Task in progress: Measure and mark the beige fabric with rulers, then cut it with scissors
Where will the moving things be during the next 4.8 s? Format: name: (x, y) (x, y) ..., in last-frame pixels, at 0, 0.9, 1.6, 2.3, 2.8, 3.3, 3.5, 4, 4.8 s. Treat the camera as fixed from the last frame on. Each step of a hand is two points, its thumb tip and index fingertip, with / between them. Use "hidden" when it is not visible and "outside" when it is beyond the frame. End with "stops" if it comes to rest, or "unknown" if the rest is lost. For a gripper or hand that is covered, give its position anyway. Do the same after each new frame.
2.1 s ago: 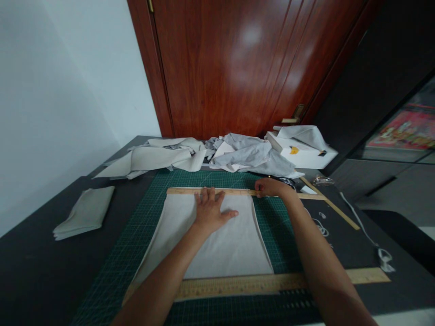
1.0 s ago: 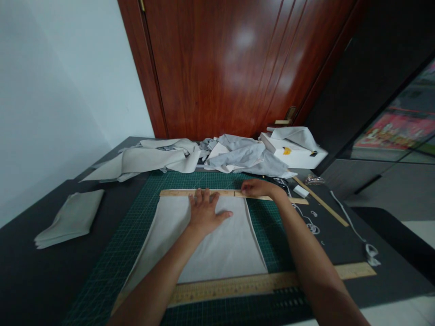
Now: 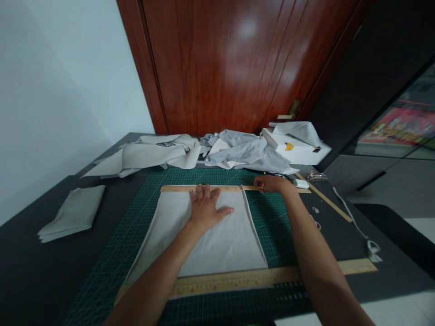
right hand: (264, 192)/(255, 188) (242, 197)/(239, 187) (250, 193)/(243, 190) (257, 194)/(249, 189) (247, 190)/(248, 187) (234, 194)/(236, 188) (238, 192)/(240, 185) (241, 190)/(243, 184) (274, 182)/(278, 176)

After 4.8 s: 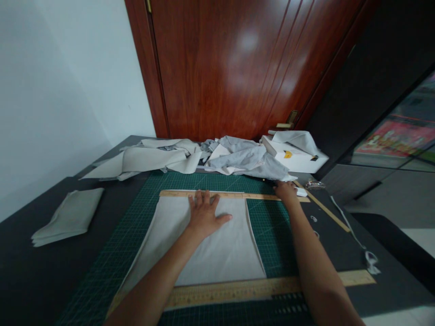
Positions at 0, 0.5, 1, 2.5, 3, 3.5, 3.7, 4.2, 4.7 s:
right hand: (273, 189)/(278, 183) (272, 188)/(276, 184) (252, 196)/(254, 191) (251, 201)/(251, 200) (250, 204)/(252, 200) stops

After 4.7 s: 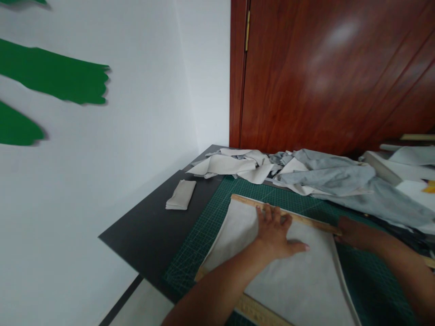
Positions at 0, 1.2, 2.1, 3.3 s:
narrow wooden ruler: (386, 247) (390, 240) (395, 241) (396, 242)
left hand: (311, 247)/(289, 215) (302, 238)/(287, 210) stops
right hand: (334, 235)/(336, 234) (315, 226)/(321, 220) (332, 220)/(335, 218) (327, 220)/(330, 217)

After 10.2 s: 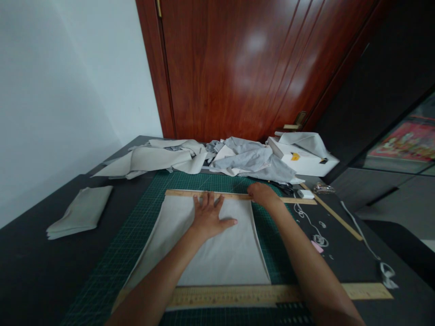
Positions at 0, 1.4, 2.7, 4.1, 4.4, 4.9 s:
right hand: (248, 199)/(249, 194) (253, 196)/(251, 196) (248, 199)/(249, 194) (240, 208)/(232, 206) (240, 210)/(232, 206) (239, 218)/(231, 208)

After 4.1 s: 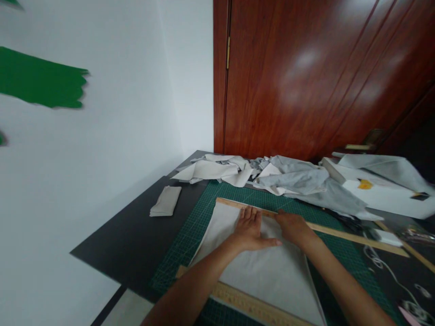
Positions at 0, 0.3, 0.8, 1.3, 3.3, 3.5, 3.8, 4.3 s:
pink tailor's chalk: (411, 317) (411, 317) (411, 317) (411, 317) hidden (420, 310) (397, 296) (281, 168)
right hand: (287, 226)/(277, 222) (287, 229)/(278, 223) (285, 238)/(275, 224) (283, 236)/(277, 221) (416, 322)/(404, 310) (416, 320)/(415, 318) (389, 288)/(397, 296) (282, 168)/(280, 164)

